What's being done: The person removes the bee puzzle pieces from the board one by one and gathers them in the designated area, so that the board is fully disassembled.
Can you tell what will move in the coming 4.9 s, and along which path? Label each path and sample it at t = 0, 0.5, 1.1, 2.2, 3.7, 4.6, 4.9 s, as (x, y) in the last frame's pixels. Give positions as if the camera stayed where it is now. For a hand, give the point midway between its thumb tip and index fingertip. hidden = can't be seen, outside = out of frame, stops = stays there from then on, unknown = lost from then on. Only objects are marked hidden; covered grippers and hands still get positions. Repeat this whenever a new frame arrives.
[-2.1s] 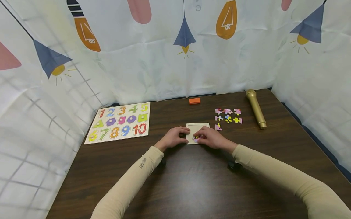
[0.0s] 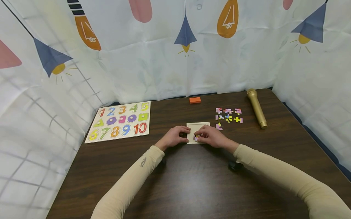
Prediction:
pink and yellow jigsaw edge piece: (197, 137) (203, 135) (226, 128) (229, 128) stops
right hand: (191, 138) (197, 135) (221, 128) (224, 128) (224, 128) (224, 127) (221, 126)

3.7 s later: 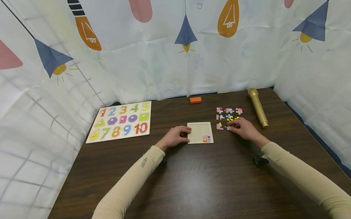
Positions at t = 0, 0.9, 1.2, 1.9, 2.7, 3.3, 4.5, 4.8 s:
right hand: (225, 128) (225, 127) (222, 126) (204, 134) (201, 139) stops

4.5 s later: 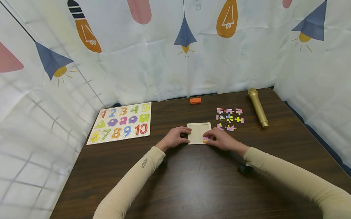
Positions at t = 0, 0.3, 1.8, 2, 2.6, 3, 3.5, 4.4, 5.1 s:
pink and orange jigsaw corner piece: (206, 140) (206, 141) (206, 140) (206, 141) (207, 140) (209, 138) (225, 130) (240, 128) (240, 128)
right hand: (200, 141) (200, 142) (200, 142) (200, 142) (200, 141) (203, 139) (220, 130) (235, 129) (237, 128)

